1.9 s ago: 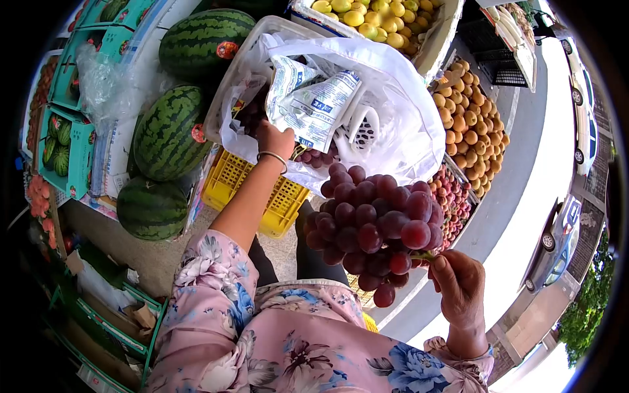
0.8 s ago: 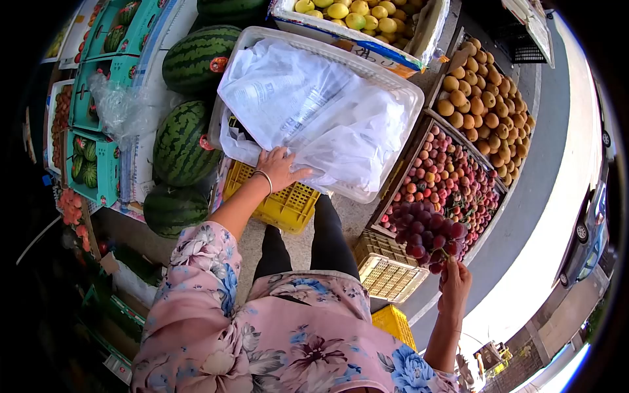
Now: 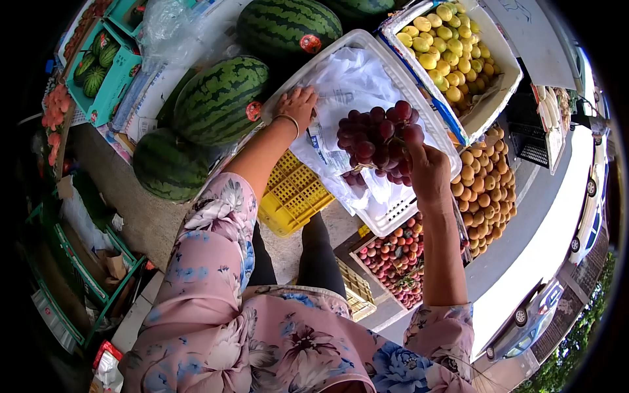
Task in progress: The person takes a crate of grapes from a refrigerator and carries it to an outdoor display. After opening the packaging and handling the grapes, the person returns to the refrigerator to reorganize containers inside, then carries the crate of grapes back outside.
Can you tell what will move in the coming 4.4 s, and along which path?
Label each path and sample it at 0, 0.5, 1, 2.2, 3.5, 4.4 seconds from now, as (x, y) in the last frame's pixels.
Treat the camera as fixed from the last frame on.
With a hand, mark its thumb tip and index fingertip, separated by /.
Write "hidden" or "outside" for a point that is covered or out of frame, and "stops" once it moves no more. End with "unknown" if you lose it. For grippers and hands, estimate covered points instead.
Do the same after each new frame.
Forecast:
bunch of red grapes: (379, 140) (374, 68) (346, 71) (334, 76) hidden hidden
white plastic liner bag: (352, 108) (390, 146) (372, 142) (372, 142) hidden hidden
left hand: (313, 116)/(320, 93) (311, 132)/(311, 107) (320, 182)/(321, 165) (291, 239)/(292, 231) (108, 273)/(110, 272) (46, 207)/(48, 206)
right hand: (414, 141)/(406, 160) (371, 71)/(364, 68) (320, 50)/(313, 43) (376, 203)/(399, 192) (95, 191)/(97, 188) (48, 176)/(50, 174)

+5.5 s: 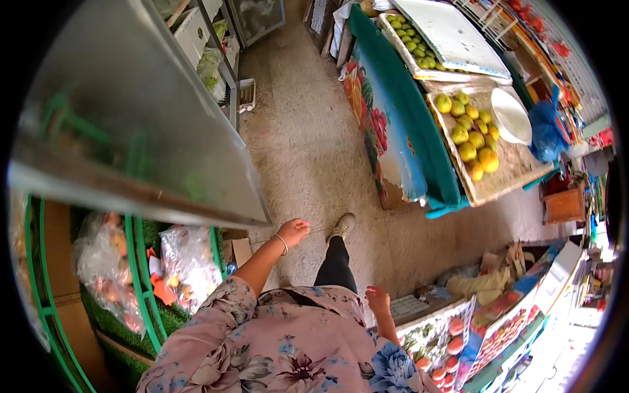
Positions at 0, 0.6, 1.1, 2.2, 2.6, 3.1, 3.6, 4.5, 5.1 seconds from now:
left hand: (309, 229)/(309, 227) (275, 155)/(275, 156) (273, 59)/(272, 62) (264, 74)/(263, 77) (295, 59)/(297, 64) (294, 65)/(296, 69) (292, 67)/(294, 70) (288, 72)/(289, 75) (273, 80)/(274, 83)
right hand: (367, 292)/(367, 288) (364, 93)/(363, 94) (335, 54)/(335, 57) (265, 34)/(264, 37) (241, 58)/(238, 62) (212, 83)/(206, 78) (206, 90)/(207, 84) (207, 94)/(210, 90) (214, 88)/(213, 85)

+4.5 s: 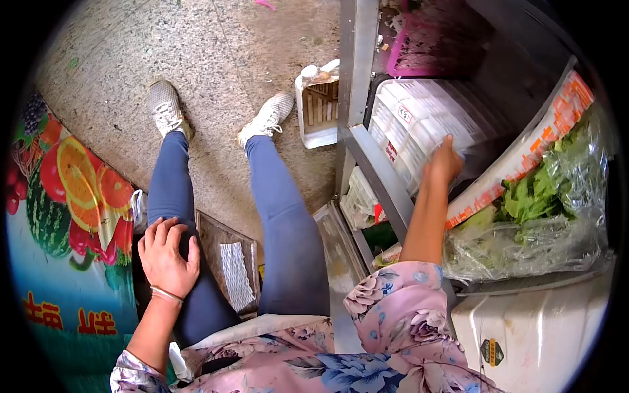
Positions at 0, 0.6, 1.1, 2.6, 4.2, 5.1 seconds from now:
white plastic crate of packed grapes: (430, 128) (434, 131) (432, 128) (427, 131) (427, 121) (415, 103)
left hand: (188, 240)/(181, 229) (239, 186)/(234, 175) (249, 74)/(257, 49) (357, 60)/(375, 51) (469, 90)/(470, 88) (452, 160)/(440, 153)
right hand: (452, 135)/(438, 145) (439, 151)/(433, 158) (449, 146)/(435, 155) (476, 141)/(462, 151) (466, 99)/(461, 121) (430, 179)/(430, 173)

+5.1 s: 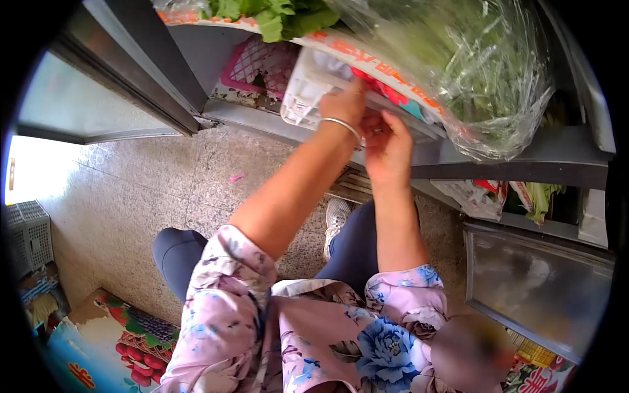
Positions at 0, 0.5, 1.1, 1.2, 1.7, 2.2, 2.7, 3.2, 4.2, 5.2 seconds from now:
white plastic crate of packed grapes: (339, 98) (362, 108) (356, 113) (356, 110) (348, 108) (346, 105) (350, 114) (350, 115) (307, 77) (333, 83)
left hand: (364, 78)/(363, 89) (354, 78)/(357, 85) (332, 72)/(335, 74) (335, 74)/(338, 78) (303, 57)/(287, 50) (282, 45)/(291, 38) (303, 51)/(289, 41) (308, 57)/(306, 46) (323, 72)/(305, 50) (350, 55)/(345, 42)
right hand: (388, 110)/(382, 107) (405, 106)/(394, 104) (391, 96)/(382, 99) (396, 99)/(385, 98) (401, 113)/(396, 103) (408, 97)/(399, 91) (396, 99)/(389, 96) (393, 107)/(382, 109) (377, 108)/(388, 101) (383, 92)/(399, 90)

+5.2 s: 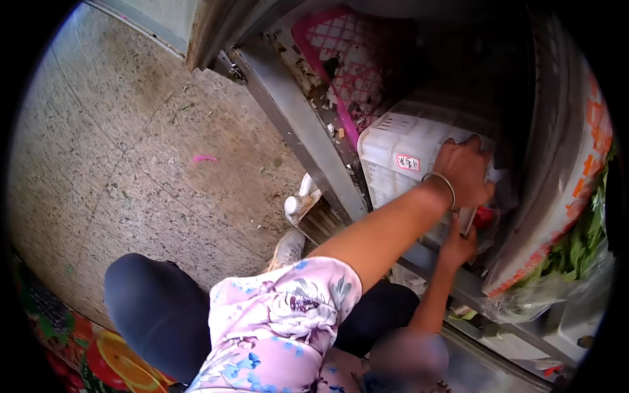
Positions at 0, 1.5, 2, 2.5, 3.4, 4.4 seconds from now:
white plastic crate of packed grapes: (423, 162) (430, 196) (426, 182) (435, 196) (440, 190) (418, 167)
left hand: (484, 187)/(482, 161) (489, 170)/(481, 149) (483, 194)/(480, 173) (496, 127)/(486, 114) (512, 137)/(502, 112) (487, 161)/(487, 140)
right hand: (456, 213)/(461, 214) (455, 199)/(461, 212) (447, 214)/(458, 223) (465, 175)/(474, 187) (465, 173)/(473, 185) (455, 199)/(466, 197)

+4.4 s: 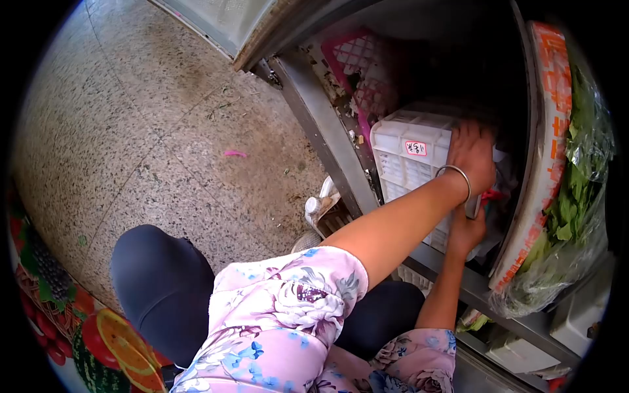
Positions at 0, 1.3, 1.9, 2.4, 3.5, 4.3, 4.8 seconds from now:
white plastic crate of packed grapes: (428, 167) (434, 171) (453, 161) (460, 197) (375, 241) (297, 235) (248, 391)
left hand: (487, 158)/(485, 139) (474, 151)/(473, 134) (463, 69)/(452, 50) (444, 95)/(427, 66) (249, 322)/(234, 303) (170, 243)/(166, 236) outside
right hand: (461, 196)/(471, 196) (458, 194)/(470, 203) (449, 147)/(467, 162) (434, 224)/(449, 223) (471, 245)/(478, 238) (460, 188)/(459, 173) (441, 259)/(435, 247)

